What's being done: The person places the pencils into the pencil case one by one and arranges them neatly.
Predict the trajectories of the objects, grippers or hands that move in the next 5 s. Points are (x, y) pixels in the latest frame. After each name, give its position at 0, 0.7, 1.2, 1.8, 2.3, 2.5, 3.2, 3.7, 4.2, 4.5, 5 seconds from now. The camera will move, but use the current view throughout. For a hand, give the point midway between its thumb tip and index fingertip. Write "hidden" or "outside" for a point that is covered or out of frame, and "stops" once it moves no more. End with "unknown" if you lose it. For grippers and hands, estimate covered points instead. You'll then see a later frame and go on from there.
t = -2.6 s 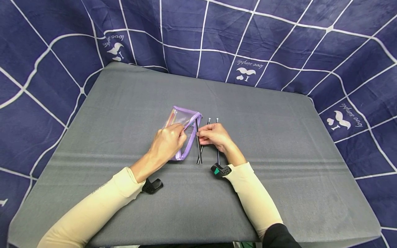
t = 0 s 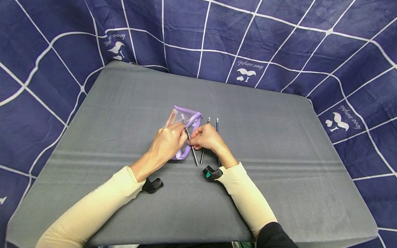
right hand: (186, 143) (186, 138) (184, 135) (182, 133) (183, 132) (186, 131) (200, 131) (212, 131) (217, 134) stops

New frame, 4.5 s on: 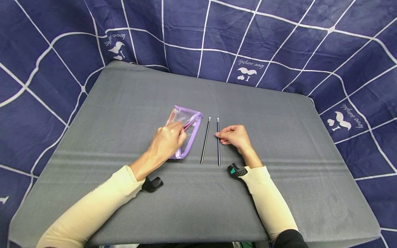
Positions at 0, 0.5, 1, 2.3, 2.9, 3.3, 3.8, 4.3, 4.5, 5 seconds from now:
blue pencil: (218, 142) (219, 142) (219, 142) (211, 141) (204, 141) (200, 141) (194, 139) (187, 139) (186, 139) hidden
right hand: (216, 135) (216, 136) (217, 136) (209, 134) (201, 135) (196, 134) (192, 131) (187, 129) stops

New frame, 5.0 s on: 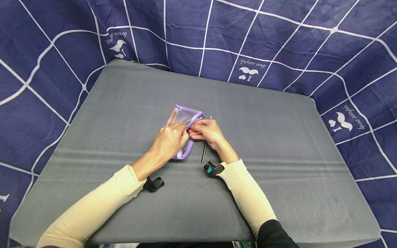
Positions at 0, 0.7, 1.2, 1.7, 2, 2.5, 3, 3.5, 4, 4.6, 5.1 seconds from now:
right hand: (187, 127) (189, 127) (196, 129) (202, 131) (203, 133) (203, 135) (205, 135) (205, 135) (202, 136) (198, 136) (195, 133)

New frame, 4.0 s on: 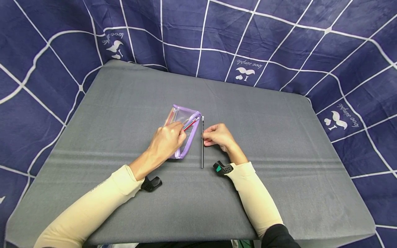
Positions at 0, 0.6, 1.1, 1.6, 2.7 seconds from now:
black pencil: (202, 142) (199, 142) (197, 140) (192, 137) hidden
right hand: (200, 136) (196, 136) (193, 133) (191, 129) (185, 128)

